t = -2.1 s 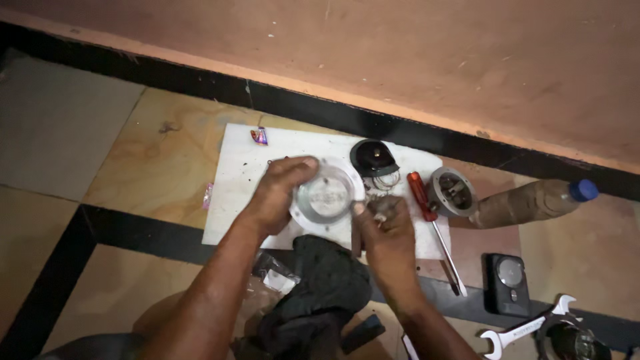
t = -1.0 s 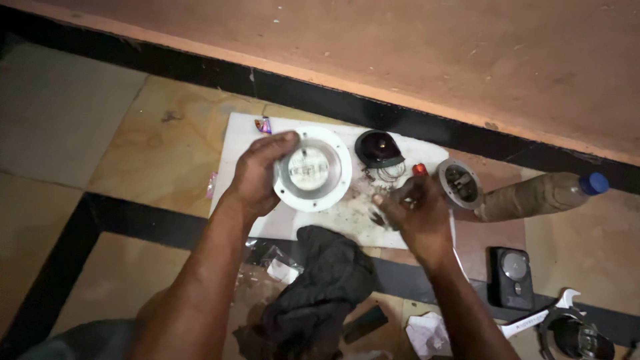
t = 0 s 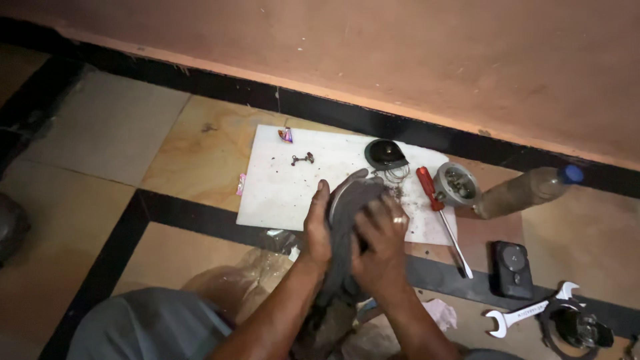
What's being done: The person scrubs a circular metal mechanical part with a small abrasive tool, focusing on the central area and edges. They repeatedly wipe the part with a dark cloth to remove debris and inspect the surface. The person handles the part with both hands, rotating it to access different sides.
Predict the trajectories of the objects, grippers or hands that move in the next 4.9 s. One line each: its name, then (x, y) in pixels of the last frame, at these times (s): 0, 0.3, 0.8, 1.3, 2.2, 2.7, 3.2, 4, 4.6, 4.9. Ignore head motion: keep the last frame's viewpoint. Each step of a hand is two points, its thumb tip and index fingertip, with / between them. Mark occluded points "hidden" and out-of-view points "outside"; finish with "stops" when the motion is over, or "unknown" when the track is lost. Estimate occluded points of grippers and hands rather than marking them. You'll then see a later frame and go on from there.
round silver metal flanged part: (343, 190) (354, 204) (343, 197) (333, 193) (316, 185) (312, 170) (383, 199) (383, 187) (374, 213) (380, 217)
dark grey cloth: (346, 235) (354, 242) (370, 238) (355, 209) (342, 220) (356, 230) (355, 251) (355, 239) (355, 252) (359, 255)
left hand: (318, 185)/(364, 184) (345, 190)/(363, 178) (308, 165)/(354, 161) (334, 190)/(353, 195) (292, 170)/(310, 152) (276, 164)/(296, 139) (356, 183)/(363, 184) (353, 193)/(351, 177) (346, 191)/(347, 196) (351, 200)/(351, 206)
right hand: (354, 231)/(356, 213) (366, 221)/(364, 202) (397, 213)/(394, 195) (342, 232)/(364, 193) (312, 258)/(346, 210) (324, 253)/(339, 219) (411, 185)/(388, 181) (412, 188)/(387, 175) (397, 188)/(380, 196) (396, 191)/(385, 191)

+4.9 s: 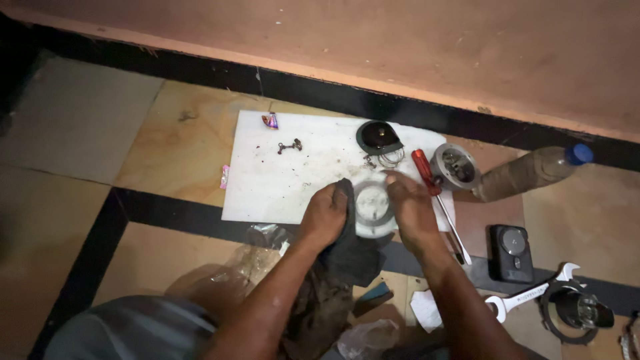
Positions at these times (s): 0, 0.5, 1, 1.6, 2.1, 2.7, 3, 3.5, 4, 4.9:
round silver metal flanged part: (373, 207) (364, 212) (363, 228) (363, 220) (355, 229) (357, 237) (360, 191) (352, 258) (352, 186) (340, 185)
dark grey cloth: (352, 248) (354, 258) (345, 258) (344, 259) (341, 257) (342, 266) (350, 247) (334, 230) (350, 252) (350, 252)
left hand: (341, 190)/(342, 196) (336, 192)/(339, 194) (340, 201)/(344, 209) (334, 199)/(347, 203) (331, 196)/(339, 208) (338, 204)/(350, 212) (330, 185)/(338, 184) (348, 209)/(344, 214) (329, 166)/(369, 158) (301, 161)/(345, 143)
right hand: (389, 180)/(378, 179) (386, 196)/(376, 185) (374, 195)/(369, 189) (376, 187)/(365, 190) (364, 193)/(355, 192) (366, 200)/(359, 199) (391, 189)/(376, 186) (360, 227)/(354, 224) (395, 181)/(394, 186) (394, 184)/(395, 178)

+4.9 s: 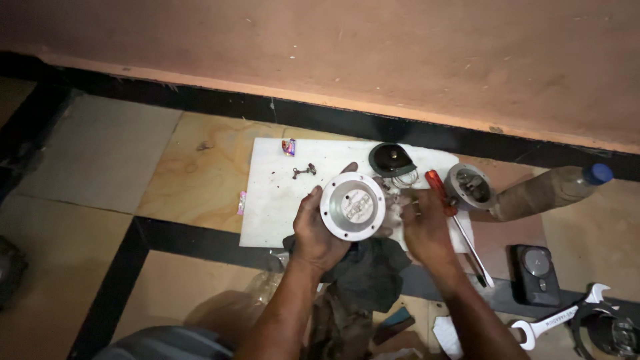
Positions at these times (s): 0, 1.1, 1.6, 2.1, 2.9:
round silver metal flanged part: (353, 206) (362, 214) (365, 215) (369, 219) (369, 227)
small dark brown abrasive strip: hidden (376, 215) (386, 202) (388, 201) (394, 205)
left hand: (314, 184)/(355, 164) (319, 186)/(366, 180) (322, 187)/(374, 187) (331, 191)/(380, 190) (337, 190)/(383, 204)
right hand: (406, 202)/(406, 196) (376, 209)/(375, 198) (379, 204)/(373, 195) (382, 207)/(377, 199) (397, 207)/(390, 200)

